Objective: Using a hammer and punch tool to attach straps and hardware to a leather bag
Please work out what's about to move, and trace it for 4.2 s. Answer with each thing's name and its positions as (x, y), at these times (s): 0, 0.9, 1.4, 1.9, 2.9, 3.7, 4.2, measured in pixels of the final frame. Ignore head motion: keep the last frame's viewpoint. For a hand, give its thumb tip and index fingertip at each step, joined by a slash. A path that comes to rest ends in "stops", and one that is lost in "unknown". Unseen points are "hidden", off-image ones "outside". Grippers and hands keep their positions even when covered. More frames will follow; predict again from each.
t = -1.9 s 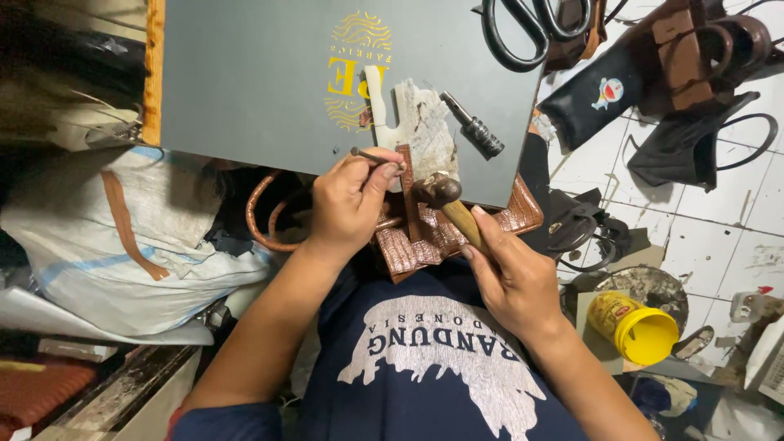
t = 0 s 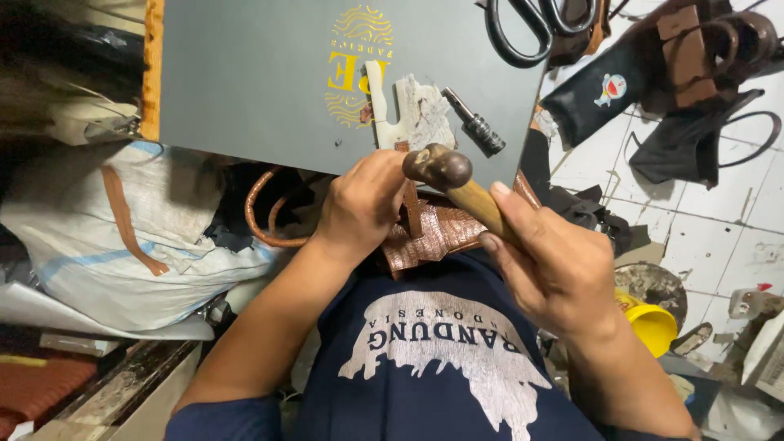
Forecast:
ball-peen hammer with wooden handle: (475, 201) (470, 216) (470, 212) (478, 210) (470, 218) (553, 277) (499, 201)
thin nail-like metal punch: hidden (389, 167) (393, 169) (392, 168) (388, 167) (411, 181) (395, 166)
left hand: (393, 181)/(411, 161) (399, 168)/(405, 168) (403, 171)/(411, 168) (395, 182)/(414, 168) (401, 171)/(405, 174) (416, 178)/(417, 170) (408, 171)/(407, 172)
right hand: (485, 240)/(503, 197) (475, 244)/(480, 207) (476, 242)/(480, 206) (487, 245)/(501, 202) (477, 247)/(482, 210) (506, 254)/(513, 225) (504, 234)/(516, 197)

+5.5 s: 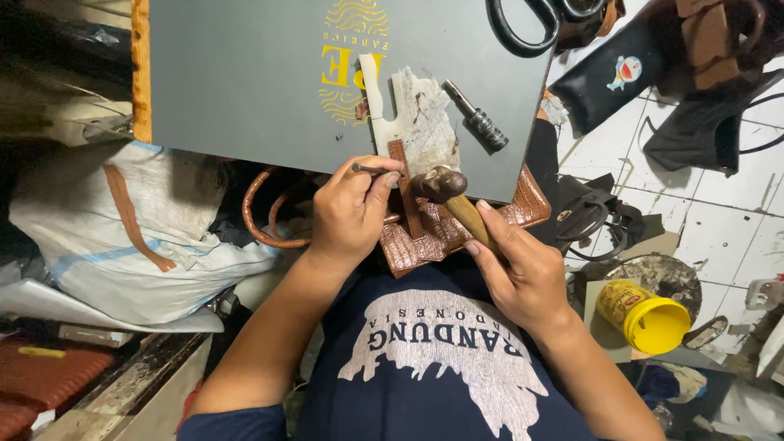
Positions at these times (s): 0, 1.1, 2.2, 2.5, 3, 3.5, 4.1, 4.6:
ball-peen hammer with wooden handle: (467, 216) (471, 223) (501, 201) (498, 200) (476, 218) (466, 220) (468, 218) (551, 245)
thin nail-like metal punch: (375, 170) hidden (380, 174) (386, 179) (380, 173) (373, 166) (376, 169) (401, 178)
left hand: (390, 172)/(398, 169) (389, 184)/(404, 168) (394, 176)/(401, 172) (400, 178)/(405, 173) (392, 190)/(409, 175) (386, 170)/(394, 170) (391, 172)/(399, 169) (403, 174)/(411, 168)
right hand: (471, 242)/(474, 204) (494, 255)/(508, 213) (504, 234)/(517, 198) (504, 234)/(516, 199) (489, 252)/(502, 210) (475, 247)/(477, 212) (477, 247)/(480, 209) (528, 263)/(533, 247)

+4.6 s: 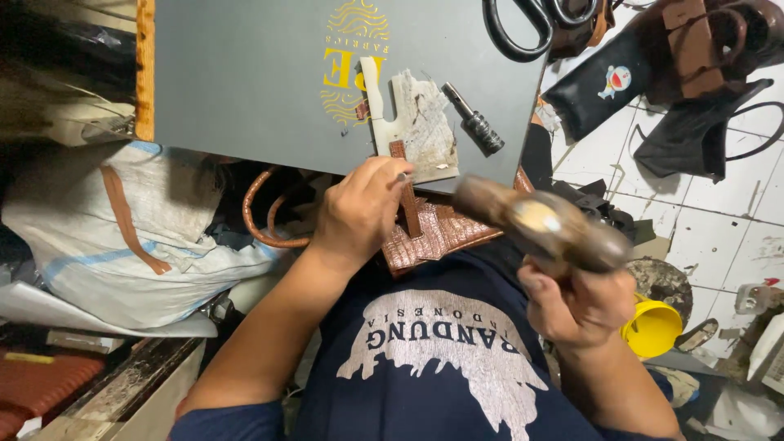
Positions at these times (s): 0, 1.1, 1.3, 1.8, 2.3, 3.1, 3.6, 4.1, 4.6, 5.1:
ball-peen hammer with wooden handle: (549, 243) (490, 202) (492, 198) (475, 194) (461, 216) (464, 214) (464, 213) (526, 237) (457, 219) (454, 218)
thin nail-like metal punch: (403, 178) (381, 161) (387, 163) (391, 166) (371, 168) (368, 176) (373, 177) (394, 189) (387, 183) (359, 171)
left hand: (405, 173)/(412, 167) (393, 164)/(400, 162) (396, 165)/(405, 162) (396, 170)/(397, 164) (385, 169)/(394, 164) (385, 176)/(391, 173) (389, 175)/(391, 178) (403, 180)/(406, 178) (400, 178)/(403, 172) (372, 171)/(378, 165)
right hand: (527, 260)/(531, 245) (494, 232)/(504, 196) (497, 231)/(508, 196) (483, 231)/(487, 197) (466, 240)/(468, 206) (471, 239)/(471, 202) (471, 239)/(473, 204) (507, 261)/(523, 219) (465, 242)/(467, 209) (460, 243)/(460, 210)

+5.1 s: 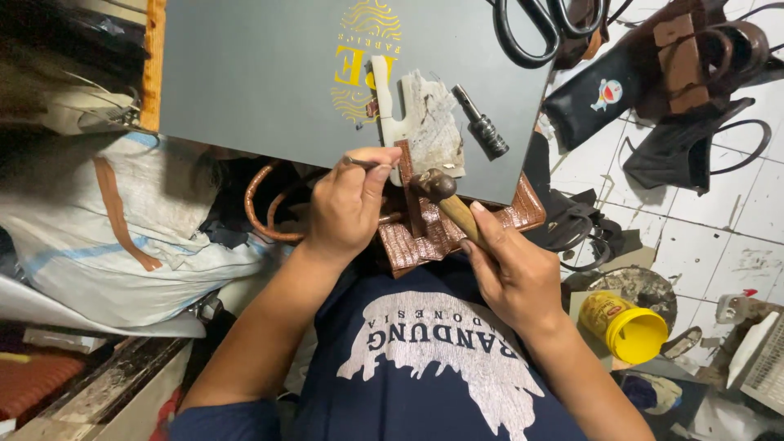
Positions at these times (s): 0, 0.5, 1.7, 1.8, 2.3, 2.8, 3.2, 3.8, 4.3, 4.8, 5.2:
ball-peen hammer with wooden handle: (461, 214) (462, 214) (527, 255) (475, 216) (459, 208) (455, 208) (462, 208) (462, 205) (483, 205) (459, 206) (460, 206)
thin nail-like metal punch: (369, 164) (378, 167) (407, 179) (404, 176) (388, 160) (391, 172) (377, 163) (385, 166) (403, 171) (387, 159) (378, 158)
left hand: (383, 164)/(387, 159) (392, 169)/(398, 166) (396, 175)/(411, 168) (391, 180)/(408, 170) (402, 167)/(400, 167) (402, 168)/(403, 171) (392, 165)/(396, 166) (398, 168)/(401, 170) (409, 174)/(410, 166) (398, 164)/(394, 171) (393, 160)/(393, 168)
right hand: (465, 239)/(468, 206) (467, 237)/(469, 204) (535, 284)/(554, 267) (484, 249)/(499, 210) (467, 235)/(469, 204) (464, 233)/(466, 201) (465, 234)/(471, 200) (467, 234)/(472, 198) (487, 241)/(492, 202) (465, 233)/(468, 200) (466, 233)/(469, 199)

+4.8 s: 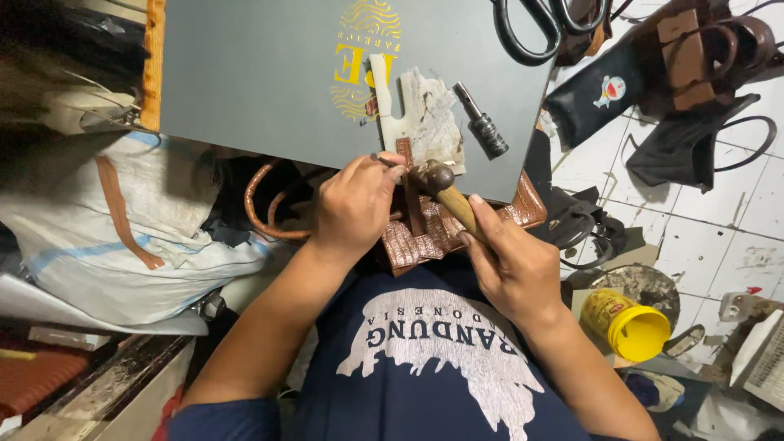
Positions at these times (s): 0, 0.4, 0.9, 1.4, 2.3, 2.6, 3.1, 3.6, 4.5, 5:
ball-peen hammer with wooden handle: (459, 208) (460, 208) (462, 208) (480, 207) (460, 206) (460, 206) (473, 216) (461, 210) (464, 210) (467, 204)
right hand: (465, 235)/(468, 202) (466, 235)/(469, 201) (468, 234)/(470, 200) (488, 240)/(493, 205) (466, 232)/(471, 199) (466, 233)/(471, 198) (479, 241)/(481, 203) (467, 235)/(471, 204) (469, 234)/(472, 200) (472, 232)/(476, 197)

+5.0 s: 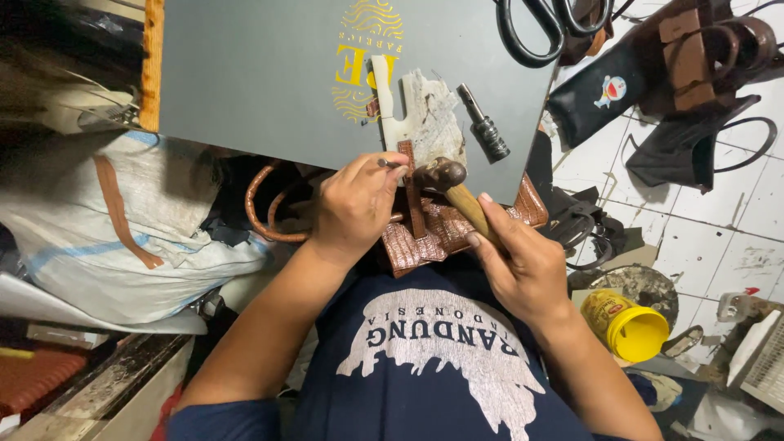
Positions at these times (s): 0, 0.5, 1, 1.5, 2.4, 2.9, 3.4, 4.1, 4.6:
ball-peen hammer with wooden handle: (469, 206) (479, 202) (539, 155) (509, 106) (503, 103) (501, 107) (501, 103) (505, 102) (514, 108)
thin nail-like metal punch: (391, 164) (377, 150) (364, 136) (306, 71) (356, 2) stops
left hand: (402, 164)/(402, 168) (404, 169)/(404, 170) (358, 159)/(365, 165) (308, 86)/(303, 85) (359, 19)/outside (360, 21)/(351, 1) (356, 18)/(350, 3) (348, 4)/outside (448, 240)/(458, 222)
right hand: (474, 235)/(479, 199) (488, 231)/(496, 191) (534, 184)/(554, 147) (518, 145)/(527, 115) (509, 147)/(521, 109) (507, 149)/(516, 112) (506, 146)/(518, 112) (486, 154)/(504, 145) (449, 252)/(455, 234)

